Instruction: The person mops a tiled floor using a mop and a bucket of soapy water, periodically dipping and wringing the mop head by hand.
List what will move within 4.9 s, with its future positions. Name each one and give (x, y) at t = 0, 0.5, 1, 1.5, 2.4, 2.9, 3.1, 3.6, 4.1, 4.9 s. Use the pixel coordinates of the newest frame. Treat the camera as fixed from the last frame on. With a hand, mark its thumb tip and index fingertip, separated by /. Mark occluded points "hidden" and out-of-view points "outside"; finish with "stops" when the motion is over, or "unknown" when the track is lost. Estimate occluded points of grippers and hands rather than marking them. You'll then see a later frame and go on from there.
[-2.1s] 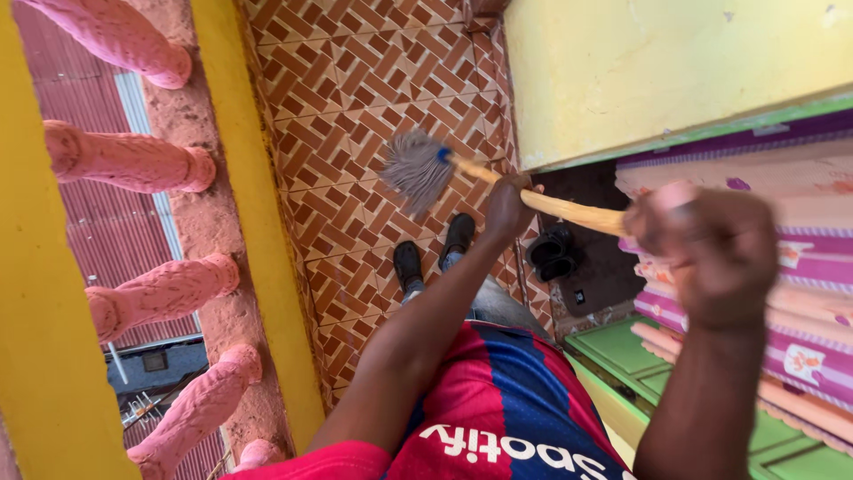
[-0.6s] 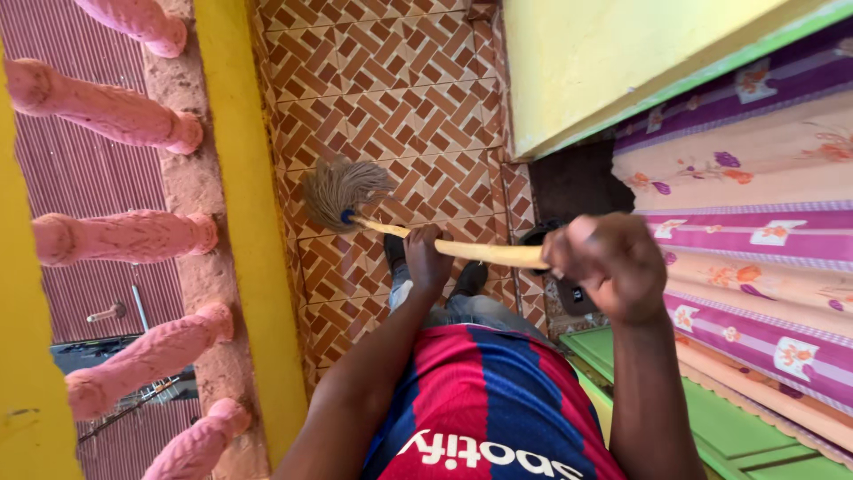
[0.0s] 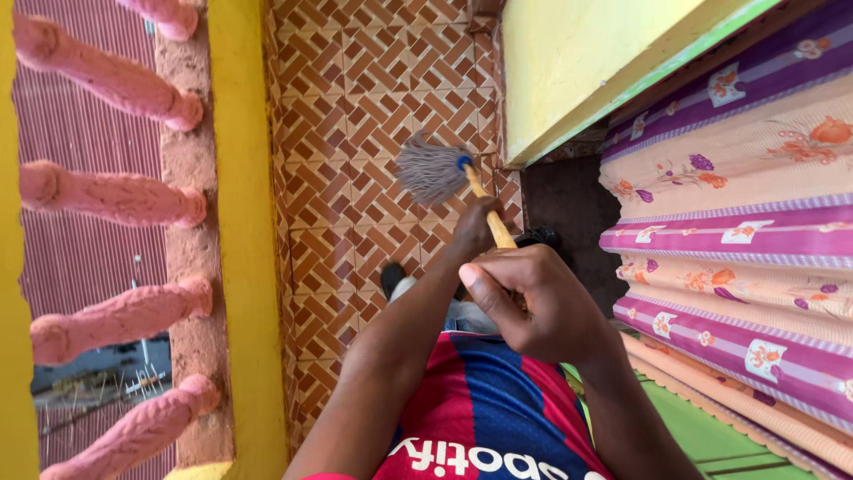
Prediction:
string mop with wooden handle: (482, 200) (496, 241) (387, 246) (317, 277) (439, 270) (412, 284) (372, 302) (427, 359) (492, 333) (477, 354)
left hand: (507, 221)/(495, 216) (557, 274)/(547, 264) (439, 262)/(437, 252) (397, 256)/(387, 263) (500, 289)/(495, 279) (464, 295)/(461, 284) (422, 295)/(416, 289) (460, 314)/(451, 313) (534, 297)/(522, 296) (529, 369)/(523, 357)
right hand: (468, 275)/(506, 300) (809, 296)/(780, 342) (628, 280)/(597, 315) (441, 235)/(464, 287) (583, 323)/(568, 367) (714, 327)/(676, 349) (584, 296)/(564, 338) (600, 402)/(625, 425) outside (819, 418)/(800, 447)

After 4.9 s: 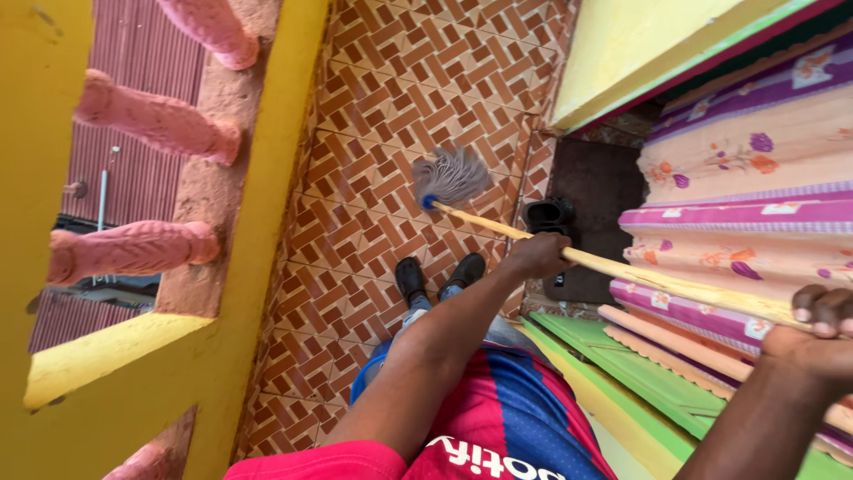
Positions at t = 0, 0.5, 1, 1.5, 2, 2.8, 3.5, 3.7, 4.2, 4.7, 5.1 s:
string mop with wooden handle: (526, 239) (412, 239) (478, 224) (547, 178) (558, 211) (477, 256) (312, 280) (300, 295) (338, 331) (406, 255) (505, 217)
left hand: (572, 265)/(566, 256) (450, 246)/(446, 236) (517, 228)/(509, 226) (567, 220)/(541, 186) (596, 236)/(591, 221) (523, 269)/(524, 263) (364, 241)/(357, 243) (353, 257)/(345, 255) (408, 277)/(396, 278) (486, 228)/(478, 230) (563, 223)/(543, 218)
right hand: outside/(845, 339) (651, 225)/(631, 268) (754, 226)/(725, 281) (560, 265)/(570, 289) (745, 211)/(729, 257) (789, 283)/(755, 294) (482, 181)/(451, 213) (420, 151)/(428, 198) (396, 241)/(444, 260) (528, 235)/(558, 275) (690, 215)/(666, 271)

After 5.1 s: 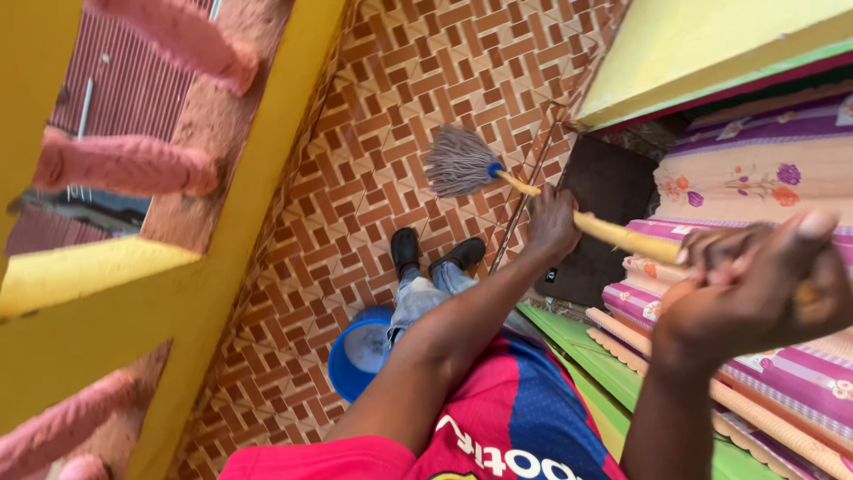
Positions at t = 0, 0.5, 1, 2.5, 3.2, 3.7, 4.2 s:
string mop with wooden handle: (546, 199) (597, 205) (634, 201) (533, 286) (528, 235) (530, 192) (522, 131)
left hand: (591, 217)/(571, 208) (597, 238)/(604, 232) (609, 236)/(608, 228) (524, 326)/(526, 320) (509, 260)/(513, 256) (507, 211)/(508, 208) (492, 160)/(495, 155)
right hand: (803, 227)/(750, 282) outside/(832, 286) outside outside (662, 466)/(603, 458) (767, 276)/(695, 325) (807, 90)/(722, 158)

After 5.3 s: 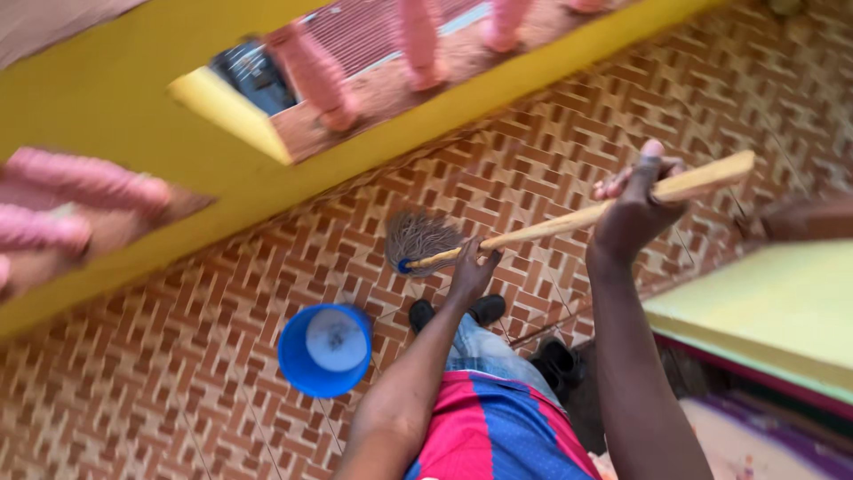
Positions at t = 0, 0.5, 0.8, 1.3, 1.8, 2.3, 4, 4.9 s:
string mop with wooden handle: (490, 244) (417, 291) (333, 299) (344, 311) (321, 329) (287, 376) (349, 350) (360, 340)
left hand: (501, 251)/(486, 239) (384, 285)/(389, 282) (363, 319)/(367, 318) (345, 296)/(356, 285) (326, 355)/(328, 342) (341, 356)/(343, 354) (351, 355)/(354, 340) (379, 332)/(383, 322)
right hand: (657, 145)/(641, 176) (391, 285)/(398, 296) (314, 261)/(331, 274) (361, 176)/(372, 178) (352, 211)/(361, 213) (273, 348)/(288, 352) (331, 324)/(349, 333) (306, 359)/(324, 366)

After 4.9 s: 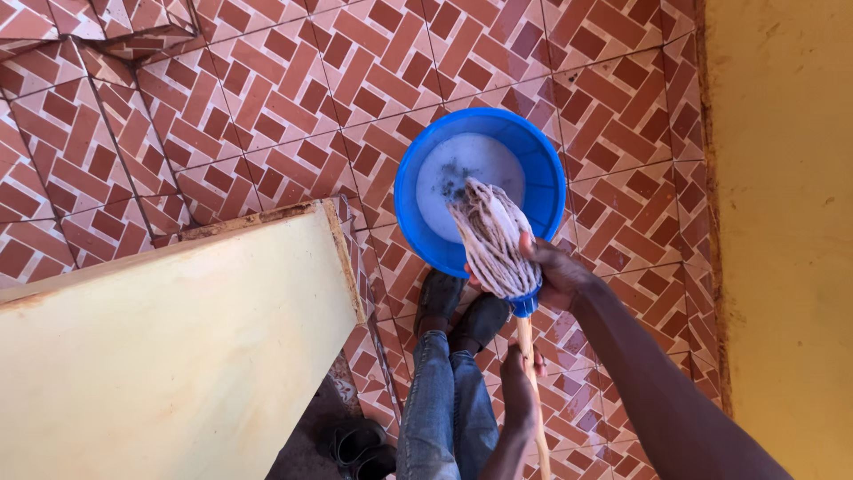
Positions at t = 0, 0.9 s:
string mop with wooden handle: (525, 333) (548, 342)
left hand: (516, 344)/(534, 358) (511, 198)/(533, 201)
right hand: (529, 238)/(484, 242) (561, 267)/(498, 274)

